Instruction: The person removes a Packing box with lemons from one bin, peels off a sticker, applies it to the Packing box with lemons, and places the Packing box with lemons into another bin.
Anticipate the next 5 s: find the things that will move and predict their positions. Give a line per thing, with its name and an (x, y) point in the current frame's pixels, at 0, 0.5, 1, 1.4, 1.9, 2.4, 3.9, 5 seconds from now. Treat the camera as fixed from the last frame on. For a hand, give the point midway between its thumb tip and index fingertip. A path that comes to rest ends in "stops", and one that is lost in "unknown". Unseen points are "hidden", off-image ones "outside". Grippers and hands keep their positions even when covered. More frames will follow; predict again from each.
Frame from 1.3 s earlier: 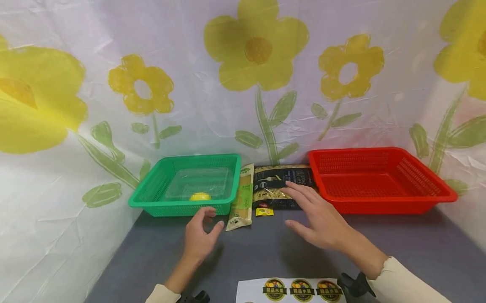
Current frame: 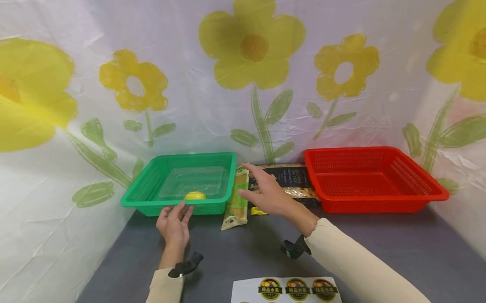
clear plastic box with lemon: (194, 184) (194, 184) (194, 184) (189, 184) (186, 185) (185, 183) (199, 171) (261, 181)
left hand: (176, 203) (173, 203) (167, 203) (159, 203) stops
right hand: (234, 176) (216, 174) (206, 174) (206, 179) (199, 191) (200, 184) (231, 164) (292, 176)

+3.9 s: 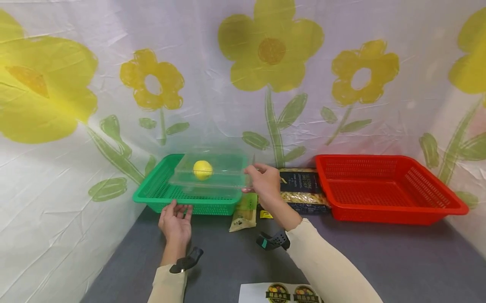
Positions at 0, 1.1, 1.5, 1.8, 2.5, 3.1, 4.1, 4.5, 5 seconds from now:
clear plastic box with lemon: (212, 171) (274, 184) (287, 197) (290, 210) (291, 221) (292, 229) stops
left hand: (170, 200) (171, 201) (170, 202) (170, 201) (171, 201) (171, 201) (180, 203) (199, 207) (226, 232)
right hand: (243, 165) (304, 180) (318, 194) (321, 205) (322, 219) (321, 225) (325, 223) (334, 224) (319, 236)

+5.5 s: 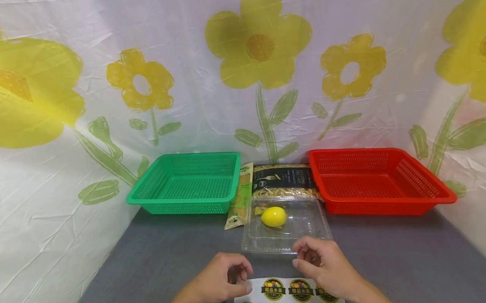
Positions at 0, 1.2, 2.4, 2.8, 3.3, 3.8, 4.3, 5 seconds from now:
round black and gold sticker: (273, 289) (271, 290) (273, 291) (274, 283) (276, 257) (281, 236) (285, 223) (285, 212)
left hand: (246, 277) (253, 289) (253, 287) (255, 287) (255, 284) (257, 259) (269, 224) (272, 213)
right hand: (286, 255) (265, 288) (267, 285) (268, 277) (268, 249) (275, 229) (280, 216) (282, 209)

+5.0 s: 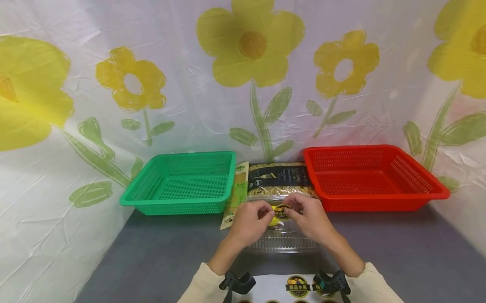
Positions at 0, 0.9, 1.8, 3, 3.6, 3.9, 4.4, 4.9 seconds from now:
clear plastic box with lemon: (282, 226) (282, 226) (282, 226) (282, 226) (285, 223) (285, 223) (288, 218) (284, 208)
round black and gold sticker: (281, 211) (280, 214) (279, 214) (281, 214) (280, 214) (280, 213) (281, 207) (278, 198)
left hand: (268, 213) (266, 214) (263, 209) (241, 206) (241, 210) (241, 211) (240, 205) (236, 195)
right hand: (277, 208) (277, 210) (272, 208) (370, 167) (403, 192) (406, 196) (425, 193) (425, 194)

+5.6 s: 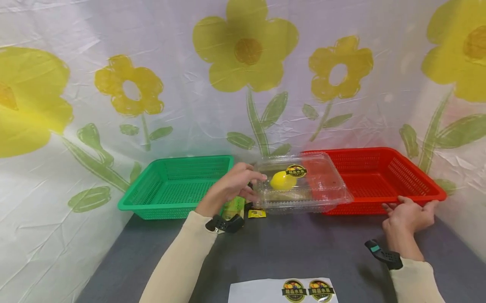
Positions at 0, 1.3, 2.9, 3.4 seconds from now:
clear plastic box with lemon: (299, 183) (357, 172) (355, 180) (353, 180)
round black and gold sticker: (296, 171) (353, 163) (351, 175) (352, 176)
left hand: (255, 172) (318, 167) (316, 178) (307, 179)

